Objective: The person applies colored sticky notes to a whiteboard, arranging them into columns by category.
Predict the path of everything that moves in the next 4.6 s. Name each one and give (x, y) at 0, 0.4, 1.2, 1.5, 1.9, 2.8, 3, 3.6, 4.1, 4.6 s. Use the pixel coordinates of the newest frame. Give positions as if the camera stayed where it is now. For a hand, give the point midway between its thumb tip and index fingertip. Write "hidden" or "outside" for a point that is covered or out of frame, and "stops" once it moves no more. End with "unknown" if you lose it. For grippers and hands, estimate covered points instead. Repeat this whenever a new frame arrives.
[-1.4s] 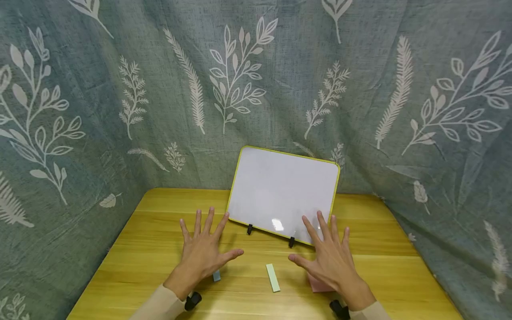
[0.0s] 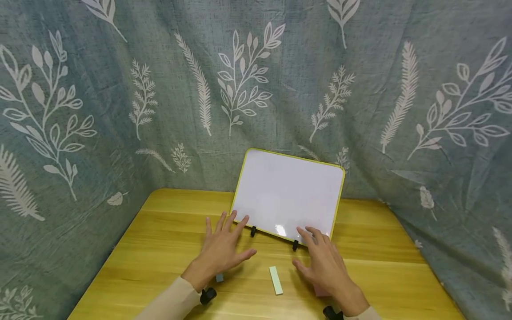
yellow-framed whiteboard on black stand: (288, 196) (288, 196) (288, 196) (286, 196) (283, 197) (279, 199) stops
left hand: (258, 230) (265, 232) (265, 231) (265, 233) (265, 236) (266, 243) (265, 243) (260, 248) (238, 259) (232, 268)
right hand: (300, 241) (299, 241) (298, 243) (299, 243) (302, 239) (304, 239) (304, 240) (303, 242) (299, 242) (280, 247)

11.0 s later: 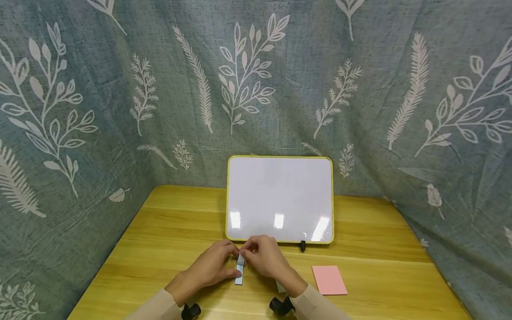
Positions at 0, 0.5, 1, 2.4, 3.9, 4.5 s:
blue sticky note strip: (241, 260) (241, 257) (243, 251) (245, 191) (242, 168) (242, 169)
left hand: (246, 263) (247, 262) (247, 262) (245, 235) (241, 159) (243, 158)
right hand: (247, 249) (248, 246) (251, 238) (254, 196) (247, 173) (247, 173)

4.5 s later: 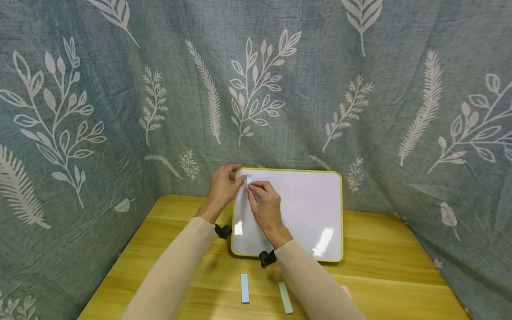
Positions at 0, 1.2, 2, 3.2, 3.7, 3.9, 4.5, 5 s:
left hand: (250, 170) (254, 171) (255, 170) (245, 177) (245, 191) (245, 201) (246, 231) (249, 259)
right hand: (254, 186) (253, 188) (254, 190) (257, 203) (259, 214) (259, 221) (259, 236) (258, 250)

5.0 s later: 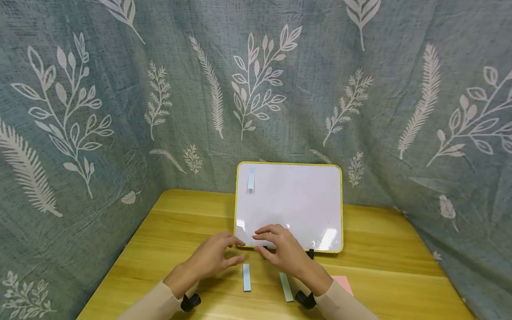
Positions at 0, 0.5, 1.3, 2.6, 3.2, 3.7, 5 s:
left hand: (251, 249) (252, 264) (252, 271) stops
right hand: (260, 240) (258, 255) (255, 270) (252, 277) (252, 279) (252, 278) (255, 271)

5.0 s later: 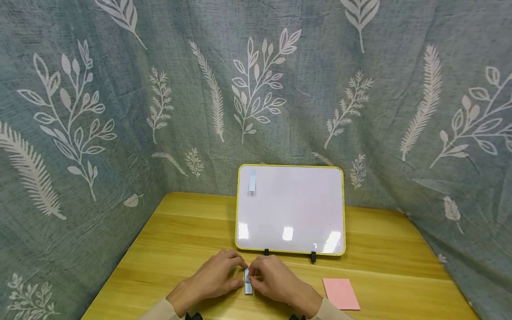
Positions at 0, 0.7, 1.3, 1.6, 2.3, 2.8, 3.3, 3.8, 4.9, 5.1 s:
blue sticky note strip: hidden (248, 273) (249, 270) (251, 266) (253, 261) (254, 257) (257, 235) (255, 217) (255, 210) (254, 209)
left hand: (252, 272) (254, 274) (253, 273) (254, 273) (255, 273) (255, 272) (255, 273) (255, 272) (248, 226) (247, 214)
right hand: (256, 274) (254, 268) (256, 261) (258, 256) (262, 250) (264, 246) (266, 231) (265, 222) (262, 217) (261, 215)

